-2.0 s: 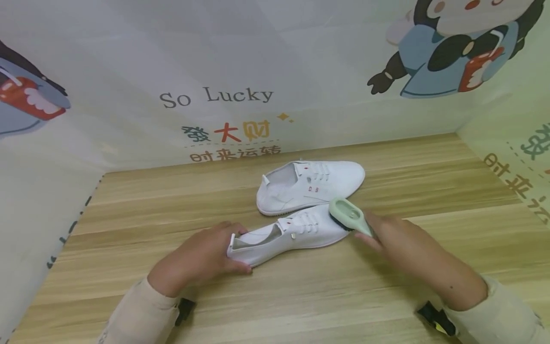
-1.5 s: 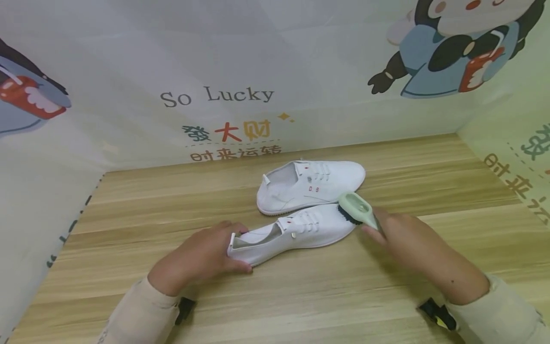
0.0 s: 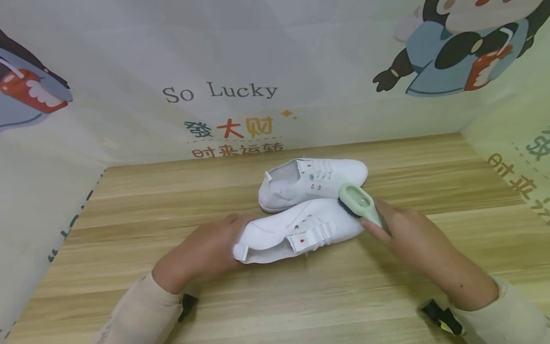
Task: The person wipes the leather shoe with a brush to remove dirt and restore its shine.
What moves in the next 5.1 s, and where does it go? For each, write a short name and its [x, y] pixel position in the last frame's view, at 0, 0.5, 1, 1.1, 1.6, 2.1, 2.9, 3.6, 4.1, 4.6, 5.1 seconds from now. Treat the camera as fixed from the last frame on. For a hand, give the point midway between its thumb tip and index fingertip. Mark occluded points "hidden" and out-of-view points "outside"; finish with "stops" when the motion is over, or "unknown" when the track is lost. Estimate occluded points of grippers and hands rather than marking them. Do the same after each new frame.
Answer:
light green shoe brush: [362, 204] [369, 198] [362, 204] [362, 205] [362, 206] [360, 206] [358, 203] [343, 215] [333, 228] [309, 238] [288, 251]
left hand: [255, 234] [254, 222] [251, 230] [255, 235] [258, 233] [250, 222] [256, 220] [258, 227] stops
right hand: [352, 211] [361, 201] [353, 208] [354, 209] [353, 211] [352, 209] [353, 204] [340, 215] [330, 226] [311, 239] [293, 248]

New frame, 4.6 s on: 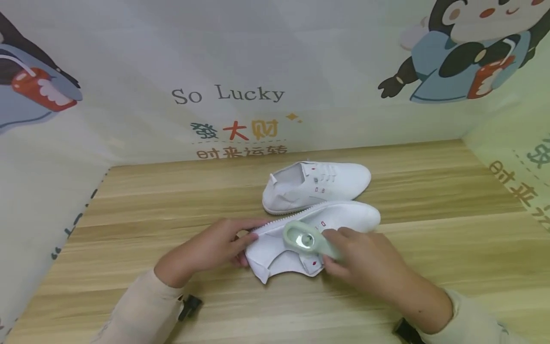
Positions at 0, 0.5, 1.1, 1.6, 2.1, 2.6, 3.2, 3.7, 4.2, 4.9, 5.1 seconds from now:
light green shoe brush: [313, 241] [292, 253] [338, 233] [349, 229] [308, 241] [295, 248] [335, 225] [369, 214] [368, 215] [326, 232] [309, 239]
right hand: [315, 241] [297, 251] [338, 232] [348, 230] [310, 239] [299, 245] [335, 226] [367, 215] [364, 215] [327, 231] [310, 235]

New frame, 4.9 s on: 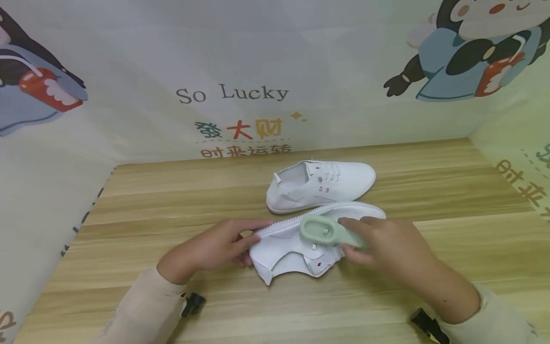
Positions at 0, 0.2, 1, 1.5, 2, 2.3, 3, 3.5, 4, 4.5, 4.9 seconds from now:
white leather shoe: [313, 240] [315, 237] [316, 237] [313, 241] [313, 241] [313, 242] [316, 235] [315, 234] [311, 235] [305, 215] [269, 207]
light green shoe brush: [330, 231] [313, 238] [317, 241] [348, 228] [366, 225] [345, 232] [298, 248] [309, 237] [326, 220] [329, 222] [348, 214]
left hand: [263, 228] [263, 229] [263, 229] [263, 229] [263, 229] [263, 231] [264, 229] [266, 223] [263, 221] [250, 214] [218, 214]
right hand: [331, 230] [315, 235] [322, 241] [351, 231] [366, 226] [349, 233] [306, 248] [315, 235] [327, 224] [327, 225] [343, 218]

